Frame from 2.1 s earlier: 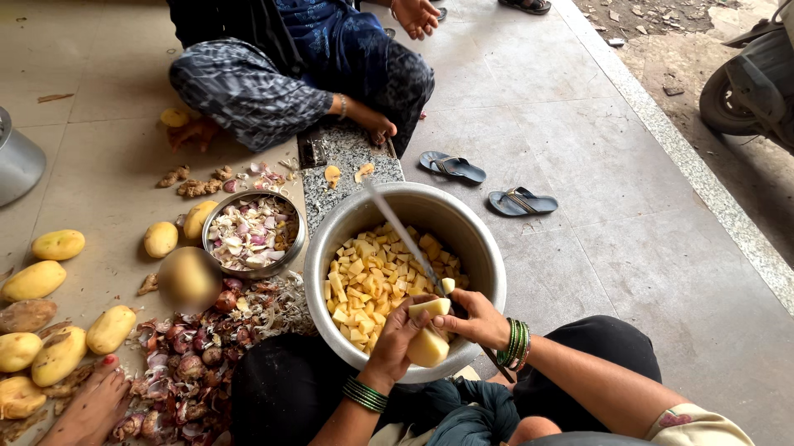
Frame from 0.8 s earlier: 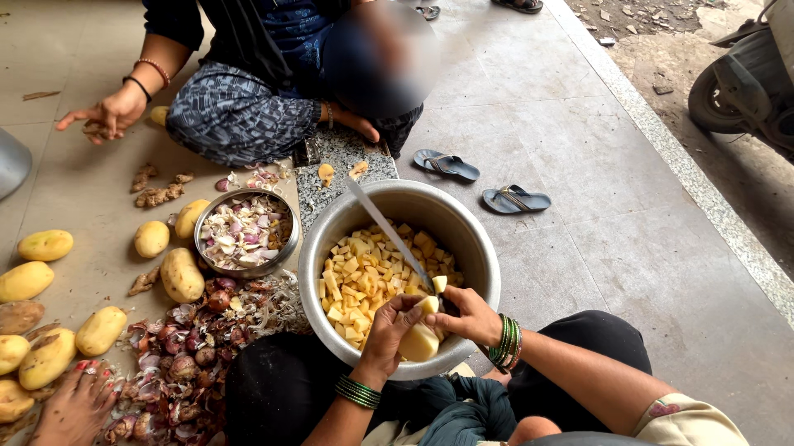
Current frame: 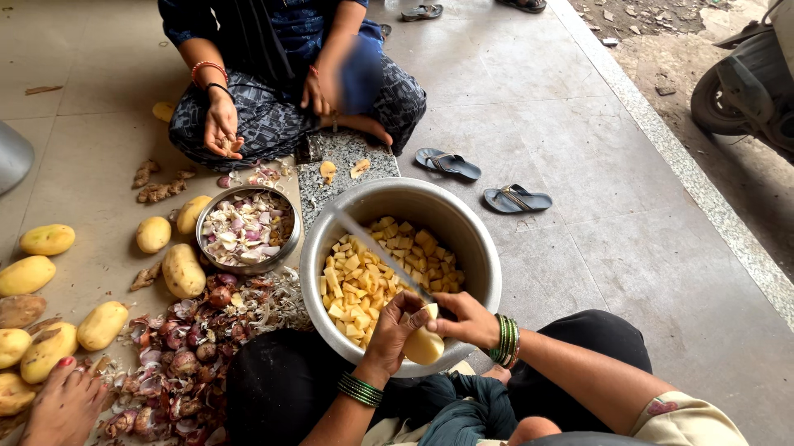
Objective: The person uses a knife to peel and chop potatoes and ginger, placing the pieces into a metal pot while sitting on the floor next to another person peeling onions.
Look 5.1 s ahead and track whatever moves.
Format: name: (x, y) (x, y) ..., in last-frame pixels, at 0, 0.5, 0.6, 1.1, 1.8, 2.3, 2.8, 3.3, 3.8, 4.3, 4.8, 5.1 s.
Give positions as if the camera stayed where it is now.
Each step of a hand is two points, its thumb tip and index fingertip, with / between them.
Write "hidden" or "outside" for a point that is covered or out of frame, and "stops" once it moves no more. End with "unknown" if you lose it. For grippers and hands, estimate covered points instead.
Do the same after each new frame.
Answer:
long steel knife: (399, 271) (387, 283) (396, 279) (434, 261) (402, 255) (392, 269) (352, 341) (404, 260) (399, 261) (390, 274) (404, 265) (400, 267)
peeled potato chunk: (423, 341) (429, 337) (424, 335) (403, 282) (408, 311) (410, 319) (400, 312) (405, 295) (412, 307) (403, 305) stops
left hand: (424, 312)/(422, 305) (429, 314)/(423, 304) (424, 311)/(421, 304) (399, 298)/(388, 281) (386, 289)/(406, 286) (395, 292)/(414, 294) (378, 289)/(398, 289) (407, 294)/(408, 278) (421, 326)/(416, 299) (419, 325)/(415, 297) (419, 320)/(414, 291) (414, 310)/(408, 286)
right hand: (427, 325)/(426, 315) (431, 316)/(437, 332) (436, 304)/(443, 327) (435, 288)/(439, 296) (421, 345)/(429, 296) (414, 356)/(425, 311) (400, 348)/(411, 347) (426, 314)/(422, 308) (428, 304)/(432, 306) (427, 303)/(435, 318) (427, 297)/(432, 313) (427, 293)/(448, 315)

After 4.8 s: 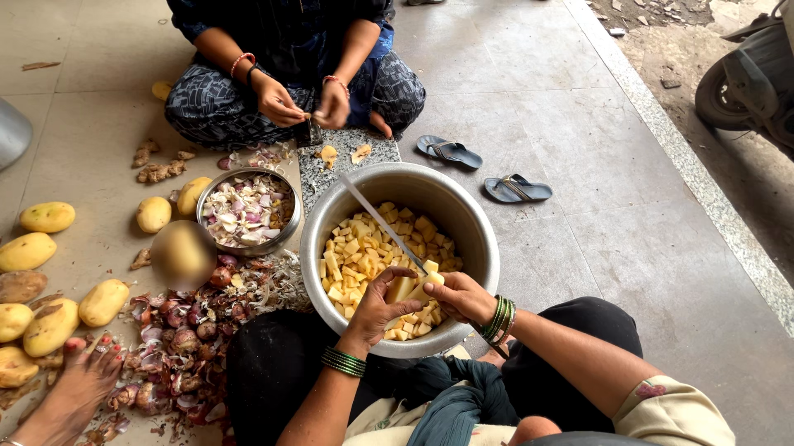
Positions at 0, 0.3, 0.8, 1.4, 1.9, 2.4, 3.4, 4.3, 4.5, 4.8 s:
long steel knife: (407, 251) (402, 254) (415, 245) (407, 253) (418, 251) (417, 252) (378, 268) (396, 263) (378, 269) (371, 285)
peeled potato chunk: (407, 289) (402, 288) (403, 287) (397, 287) (396, 283) (410, 287) (395, 309) stops
left hand: (420, 305)/(416, 277) (415, 296)/(410, 273) (407, 288)/(403, 270) (408, 290)/(401, 270) (412, 289)/(403, 269) (418, 299)/(409, 276) (400, 296)/(399, 280) (407, 295)/(408, 276) stops
right hand: (428, 284)/(433, 300) (428, 280)/(449, 302) (432, 284)/(424, 287) (432, 277)/(449, 299) (439, 262)/(458, 294) (435, 287)/(435, 298) (425, 306)/(436, 316) (422, 312)/(428, 306) (421, 324)/(430, 308) (420, 315)/(427, 314)

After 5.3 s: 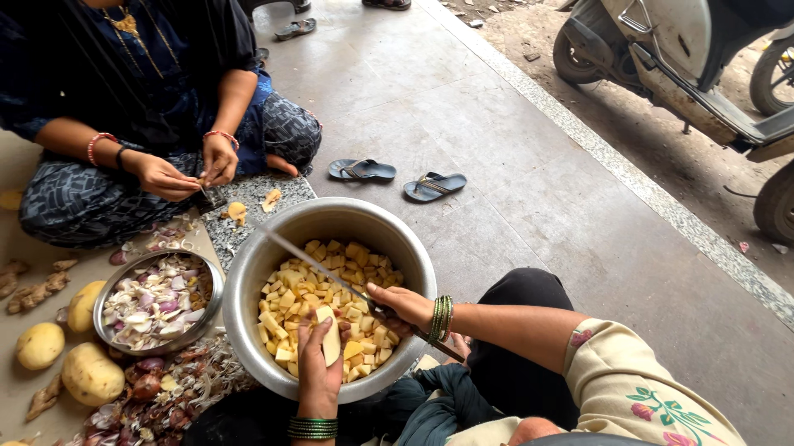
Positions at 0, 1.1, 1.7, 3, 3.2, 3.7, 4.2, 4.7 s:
long steel knife: (341, 284) (303, 319) (326, 308) (338, 270) (345, 284) (337, 283) (334, 277) (329, 291)
peeled potato chunk: (329, 334) (355, 330) (356, 315) (350, 309) (348, 309) stops
left hand: (333, 322)/(317, 309) (361, 321)/(355, 301) (341, 336)/(340, 292) (352, 329)/(334, 298) (351, 324)/(334, 298) (350, 327)/(340, 300) (352, 326)/(343, 301) (355, 323)/(345, 305)
right hand: (370, 289)/(387, 318) (363, 373)/(356, 328) (373, 319)/(395, 331) (373, 309)/(370, 314) (374, 303)/(385, 320) (368, 314)/(375, 321) (363, 324)/(361, 308) (367, 313)/(378, 331)

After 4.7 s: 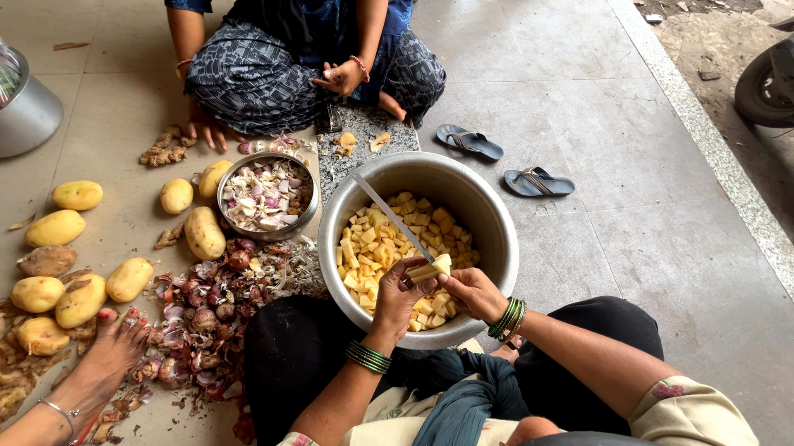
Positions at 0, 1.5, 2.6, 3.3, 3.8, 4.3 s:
long steel knife: (416, 243) (422, 239) (404, 265) (422, 235) (402, 262) (416, 249)
peeled potato chunk: (427, 270) (435, 288) (425, 310) (425, 307) (425, 309) (404, 288)
left hand: (433, 281)/(428, 261) (428, 278)/(441, 275) (433, 279)/(444, 290) (430, 281)/(440, 273) (432, 284)/(443, 277) (404, 265)/(407, 257)
right hand: (444, 277)/(446, 297) (447, 289)/(439, 283) (439, 300)/(449, 291) (443, 301)/(452, 285) (442, 297)/(442, 299) (450, 268)/(454, 296)

